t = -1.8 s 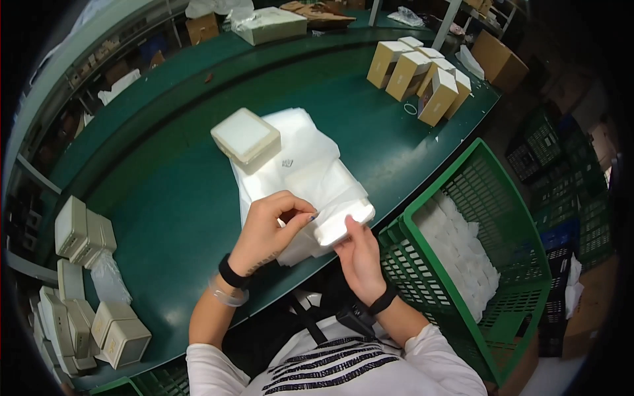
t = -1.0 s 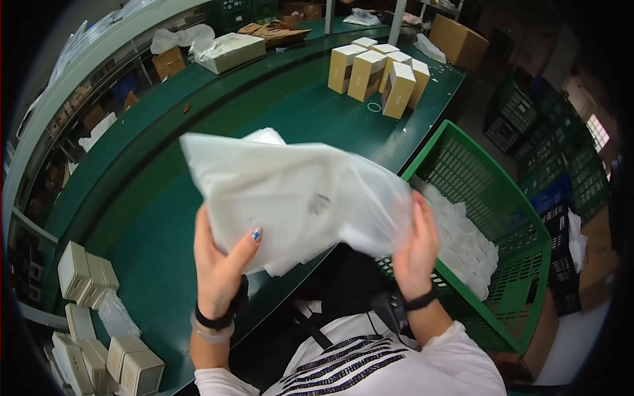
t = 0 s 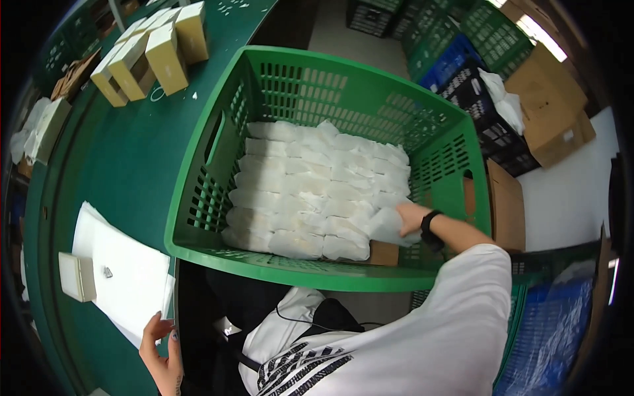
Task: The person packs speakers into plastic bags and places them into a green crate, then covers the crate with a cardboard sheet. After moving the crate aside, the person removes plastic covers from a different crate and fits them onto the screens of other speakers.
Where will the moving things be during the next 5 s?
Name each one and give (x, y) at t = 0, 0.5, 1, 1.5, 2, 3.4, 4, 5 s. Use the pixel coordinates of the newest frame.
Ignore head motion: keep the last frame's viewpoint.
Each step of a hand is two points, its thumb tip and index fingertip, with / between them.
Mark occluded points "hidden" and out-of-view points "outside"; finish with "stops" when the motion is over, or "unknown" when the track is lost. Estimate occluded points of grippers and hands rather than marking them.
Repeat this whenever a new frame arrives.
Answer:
cream speaker with white screen: hidden hidden hidden hidden hidden (195, 284) (174, 331) (149, 307)
translucent white plastic bag: (124, 272) (124, 272) (124, 272) (124, 272) (124, 272) (125, 283) (119, 286) (106, 299)
left hand: (167, 340)/(152, 317) (130, 388)/(115, 388) unknown
right hand: (400, 233)/(396, 212) (417, 225)/(420, 212) (379, 160)/(382, 149) (327, 105)/(321, 84) (315, 248)/(294, 224) (238, 318)/(219, 271) (197, 345)/(182, 298) (150, 305)/(147, 289)

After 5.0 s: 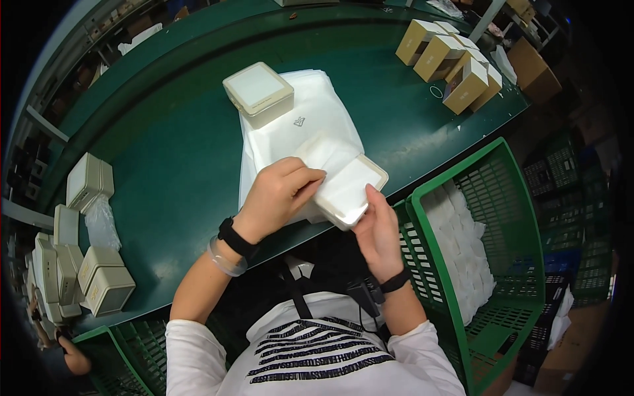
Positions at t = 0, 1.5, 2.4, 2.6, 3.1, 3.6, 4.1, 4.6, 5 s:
cream speaker with white screen: (347, 188) (361, 270) hidden hidden hidden hidden hidden hidden hidden
translucent white plastic bag: (302, 139) (380, 268) (444, 316) hidden hidden hidden hidden hidden hidden
cream speaker with white screen: (85, 179) (85, 179) (85, 179) (85, 179) (85, 179) (76, 188) (39, 161) (443, 126) (444, 200)
left hand: (315, 178)/(317, 173) (302, 291)/(309, 255) (345, 225)/(352, 207) (339, 247)/(344, 234) (100, 156)/(72, 146) (95, 167)/(80, 156) (31, 159)/(26, 159) (353, 213)/(388, 158) (316, 210)/(315, 205)
right hand: (369, 190)/(359, 180) (434, 252)/(409, 231) (439, 331)/(448, 319) (434, 326)/(441, 315) (454, 304)/(456, 301) (476, 278)/(482, 270) (529, 229)/(536, 213) (478, 181)/(471, 137) (474, 242)/(457, 208)

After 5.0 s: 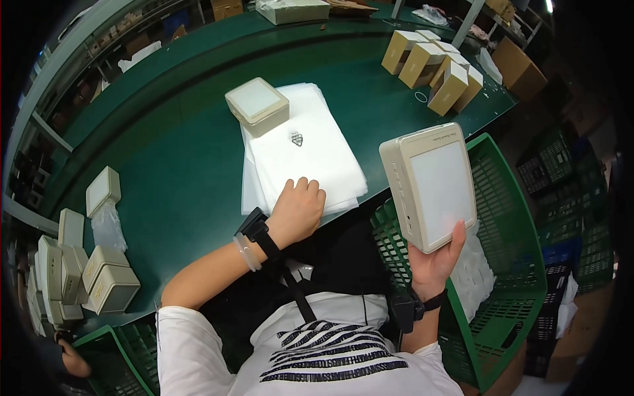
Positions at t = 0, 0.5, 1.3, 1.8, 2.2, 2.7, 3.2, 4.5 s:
cream speaker with white screen: (431, 187) (407, 197) (401, 204) (389, 204) (380, 205) (376, 206) (368, 206) (320, 195)
left hand: (314, 207)/(312, 202) (304, 204)/(302, 202) (305, 209)/(312, 203) (309, 193)/(297, 194) (317, 196)/(300, 197) (311, 191)/(309, 192) (318, 193)/(316, 187) (299, 156)/(297, 154)
right hand: (462, 220)/(443, 193) (436, 225)/(425, 200) (423, 225)/(414, 204) (414, 229)/(406, 205) (405, 227)/(395, 205) (399, 226)/(390, 205) (392, 227)/(383, 205) (349, 178)/(347, 174)

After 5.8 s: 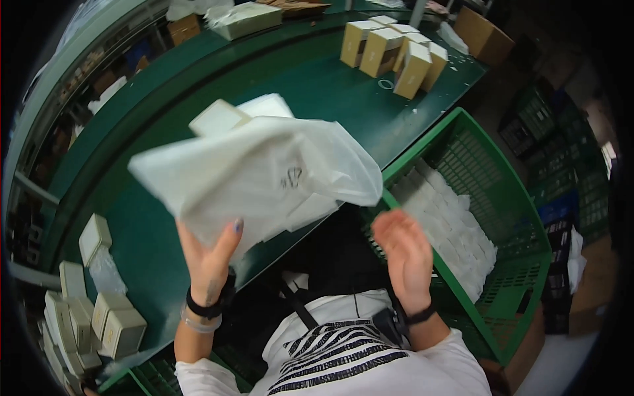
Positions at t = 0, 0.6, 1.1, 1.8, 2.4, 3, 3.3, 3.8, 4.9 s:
cream speaker with white screen: (228, 188) (477, 203) hidden hidden hidden hidden hidden hidden hidden
translucent white plastic bag: (263, 178) (491, 202) (443, 306) (444, 305) (445, 309) (445, 309) (445, 309) hidden hidden
left hand: (236, 231)/(215, 196) (403, 216)/(421, 178) (323, 213)/(326, 199) (345, 237)/(347, 232) (339, 252)/(341, 245) (366, 253)/(371, 244) (432, 256)/(448, 239) (467, 258)/(442, 252) (451, 251)/(431, 250)
right hand: (402, 226)/(393, 203) (485, 240)/(499, 207) (447, 322)/(451, 308) (442, 311)/(451, 296) (459, 280)/(463, 275) (469, 270)/(477, 261) (474, 245)/(478, 240) (543, 359)/(545, 354) unknown

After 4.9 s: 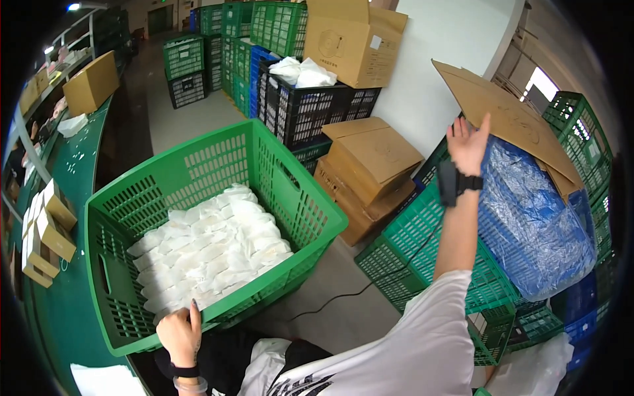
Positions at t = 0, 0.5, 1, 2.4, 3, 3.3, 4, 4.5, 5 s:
brown cardboard sheet with drawing: (510, 119) (184, 339) (98, 379) (163, 281) (126, 344) stops
left hand: (190, 304)/(186, 324) (180, 326)/(179, 302) (118, 340)/(122, 324) (165, 354)/(152, 350) (155, 354)/(145, 347) (194, 379)/(153, 356) outside unknown
right hand: (481, 115)/(477, 110) (296, 272)/(319, 241) (377, 222)/(344, 210) (265, 238)/(266, 239) (195, 240)/(195, 237) (95, 310)/(87, 302) unknown

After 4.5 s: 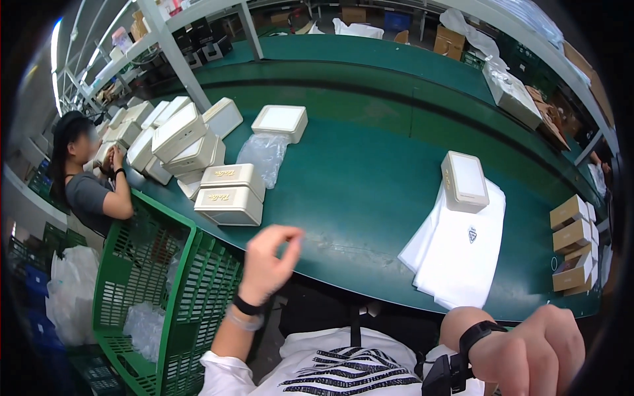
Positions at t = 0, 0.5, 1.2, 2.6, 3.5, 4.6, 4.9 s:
cream speaker with white screen: (279, 123) (279, 123) (279, 123) (489, 342) (473, 313) (466, 308) (464, 307)
left hand: (297, 238)/(298, 233) (282, 285)/(284, 287) (309, 310)/(312, 312) (440, 291)/(440, 281) (446, 271)/(442, 263) (443, 277)/(444, 267) (442, 275)/(444, 264)

